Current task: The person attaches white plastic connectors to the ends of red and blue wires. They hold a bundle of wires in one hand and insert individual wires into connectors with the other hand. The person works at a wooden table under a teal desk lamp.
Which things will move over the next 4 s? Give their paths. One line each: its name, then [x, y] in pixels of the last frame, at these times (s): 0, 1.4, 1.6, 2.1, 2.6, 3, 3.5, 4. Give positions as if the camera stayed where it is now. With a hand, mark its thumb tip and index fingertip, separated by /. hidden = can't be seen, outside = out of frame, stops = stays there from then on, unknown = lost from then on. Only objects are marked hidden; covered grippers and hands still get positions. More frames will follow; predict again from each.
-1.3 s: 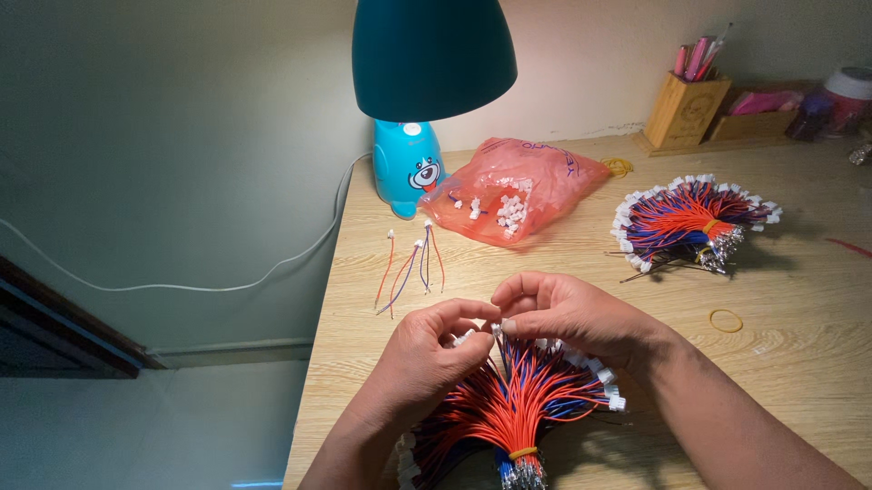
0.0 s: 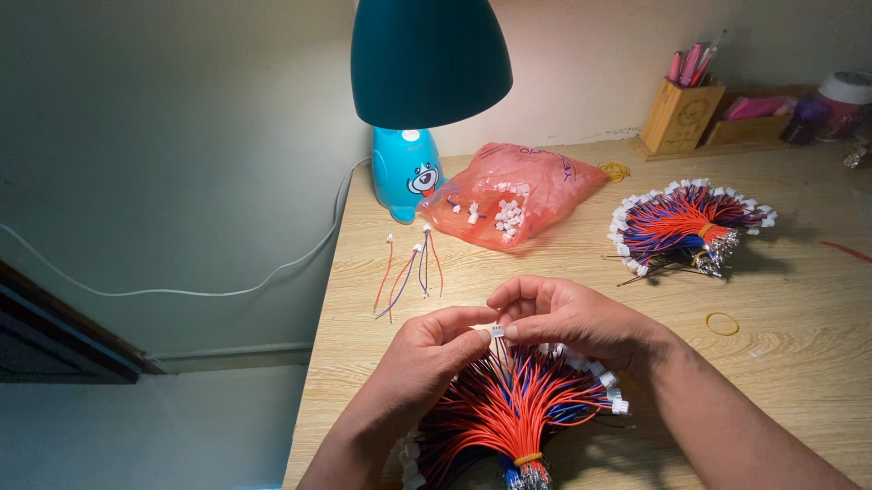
left hand: [490, 335]/[506, 320] [481, 331]/[485, 327] [480, 334]/[486, 329] [488, 333]/[486, 335] [497, 331]/[486, 336] [489, 328]/[486, 334] [483, 330]/[474, 341] [486, 336]/[470, 340]
right hand: [507, 336]/[492, 311] [513, 323]/[504, 320] [516, 326]/[509, 324] [514, 326]/[493, 313] [508, 329]/[483, 320] [495, 328]/[476, 312] [507, 336]/[500, 340] [496, 339]/[482, 341]

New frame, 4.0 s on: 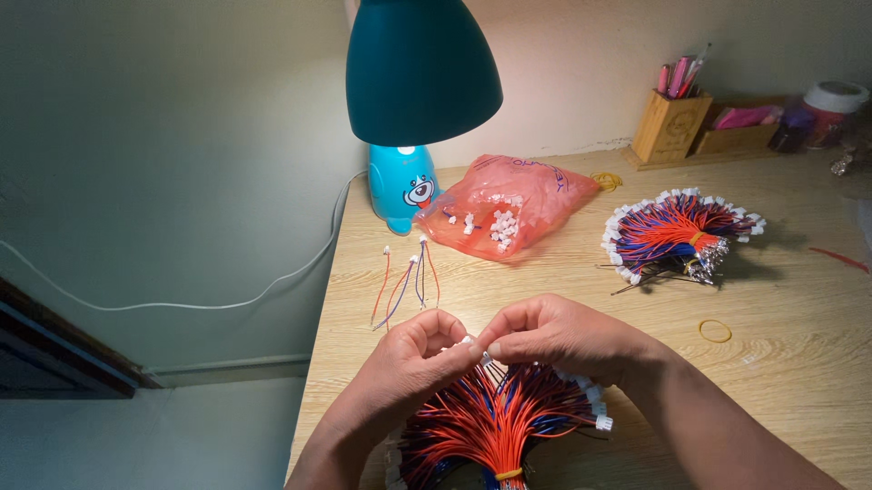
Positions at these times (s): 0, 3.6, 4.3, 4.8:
red and blue wire bundle with white connectors: [500, 425] [511, 412] [467, 383] [478, 361]
left hand: [481, 348]/[466, 353] [471, 380]/[479, 375] [435, 333]/[431, 340] [449, 298]/[449, 307]
right hand: [492, 351]/[478, 353] [502, 390]/[478, 391] [451, 348]/[442, 337] [476, 318]/[459, 316]

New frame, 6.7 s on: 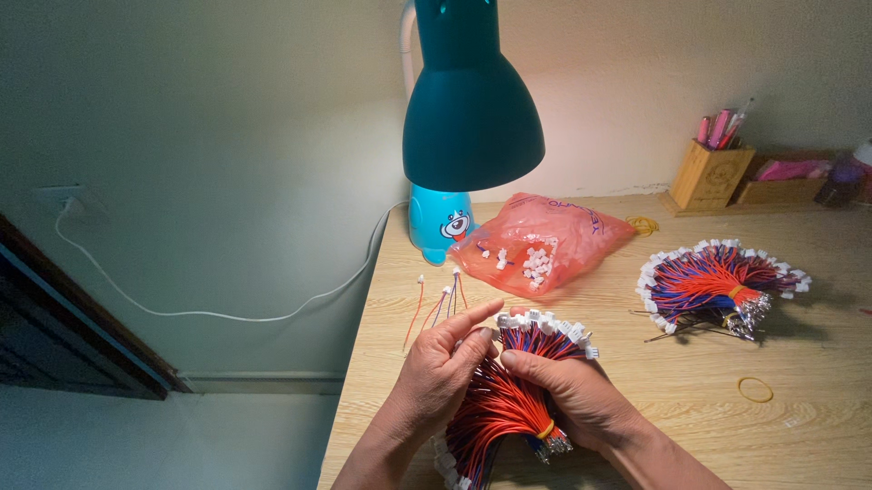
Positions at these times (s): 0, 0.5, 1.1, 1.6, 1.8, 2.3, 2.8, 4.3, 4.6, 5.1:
left hand: [489, 332]/[507, 304] [487, 327]/[485, 332] [482, 332]/[489, 319] [505, 338]/[510, 317] [503, 336]/[507, 326] [499, 332]/[494, 333] [490, 332]/[488, 331] [483, 341]/[488, 324] [483, 338]/[489, 316] [490, 326]/[500, 318]
right hand: [504, 359]/[492, 333] [517, 343]/[498, 333] [524, 342]/[514, 336] [512, 348]/[501, 330] [508, 346]/[497, 327] [506, 352]/[515, 314] [515, 344]/[507, 337] [516, 344]/[506, 338] [513, 344]/[491, 332] [516, 344]/[520, 316]

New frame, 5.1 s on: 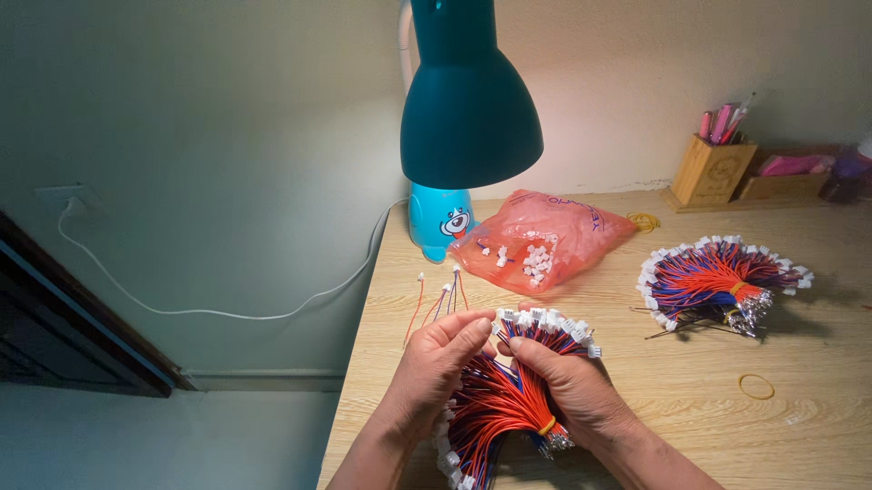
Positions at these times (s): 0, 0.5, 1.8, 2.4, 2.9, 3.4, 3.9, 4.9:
left hand: [487, 324]/[498, 316] [489, 329]/[494, 335] [483, 329]/[483, 320] [488, 327]/[492, 322] [501, 334]/[505, 322] [485, 332]/[495, 318] [484, 326]/[489, 325] [489, 330]/[489, 323]
right hand: [514, 342]/[518, 313] [512, 343]/[503, 329] [511, 345]/[498, 329] [509, 345]/[496, 327] [506, 346]/[505, 322] [514, 344]/[493, 333] [515, 345]/[487, 336] [513, 345]/[494, 331]

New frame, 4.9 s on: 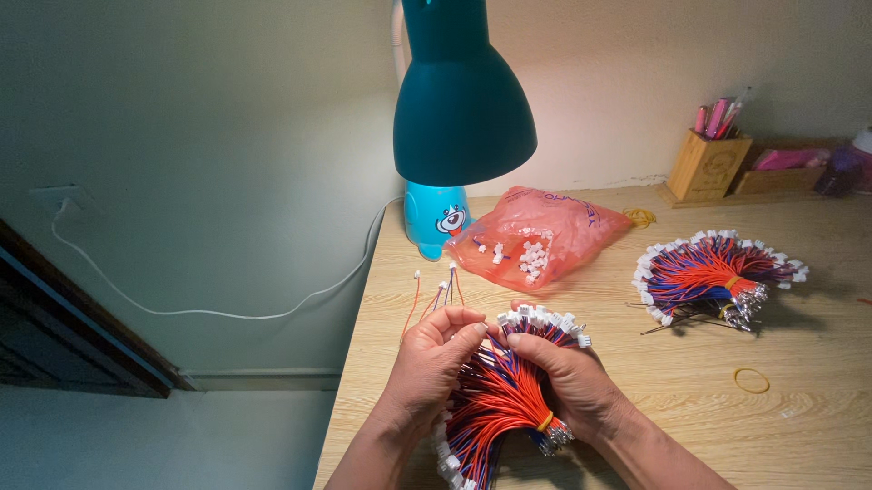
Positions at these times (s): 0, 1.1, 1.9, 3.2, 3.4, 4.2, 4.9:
left hand: [485, 327]/[484, 320] [492, 329]/[497, 327] [490, 332]/[495, 328] [470, 341]/[507, 312] [471, 342]/[510, 321] [490, 346]/[496, 342] [491, 347]/[496, 333]
right hand: [508, 342]/[490, 327] [505, 339]/[500, 321] [528, 337]/[511, 312] [525, 333]/[502, 322] [531, 334]/[509, 311] [524, 339]/[505, 323] [509, 348]/[509, 314]

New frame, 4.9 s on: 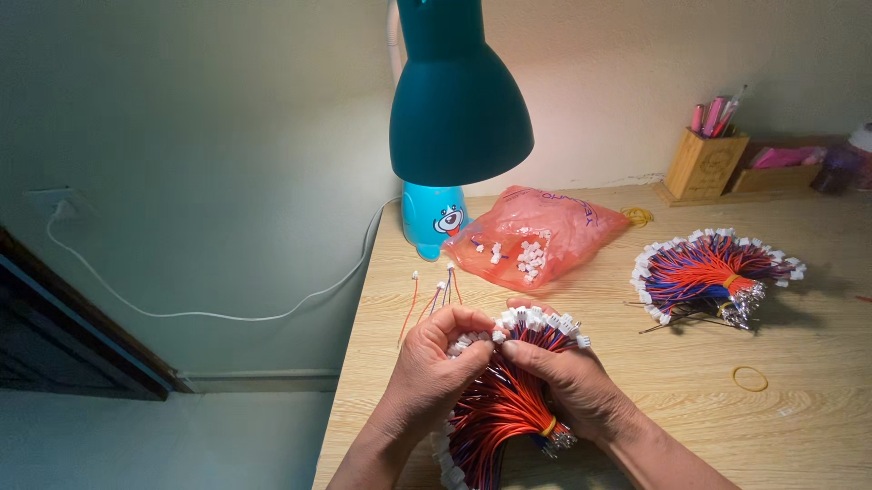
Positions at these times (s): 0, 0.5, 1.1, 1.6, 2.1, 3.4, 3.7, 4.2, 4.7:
left hand: [489, 347]/[495, 333] [489, 342]/[511, 327] [486, 325]/[489, 310] [495, 328]/[500, 323] [492, 328]/[489, 339] [493, 338]/[512, 313] [496, 333]/[501, 325] [489, 332]/[488, 331] [488, 352]/[490, 348]
right hand: [508, 348]/[507, 313] [511, 354]/[511, 303] [509, 340]/[500, 332] [507, 342]/[507, 320] [516, 340]/[517, 305] [504, 349]/[506, 306] [515, 339]/[515, 308] [508, 338]/[507, 331] [514, 340]/[523, 306]

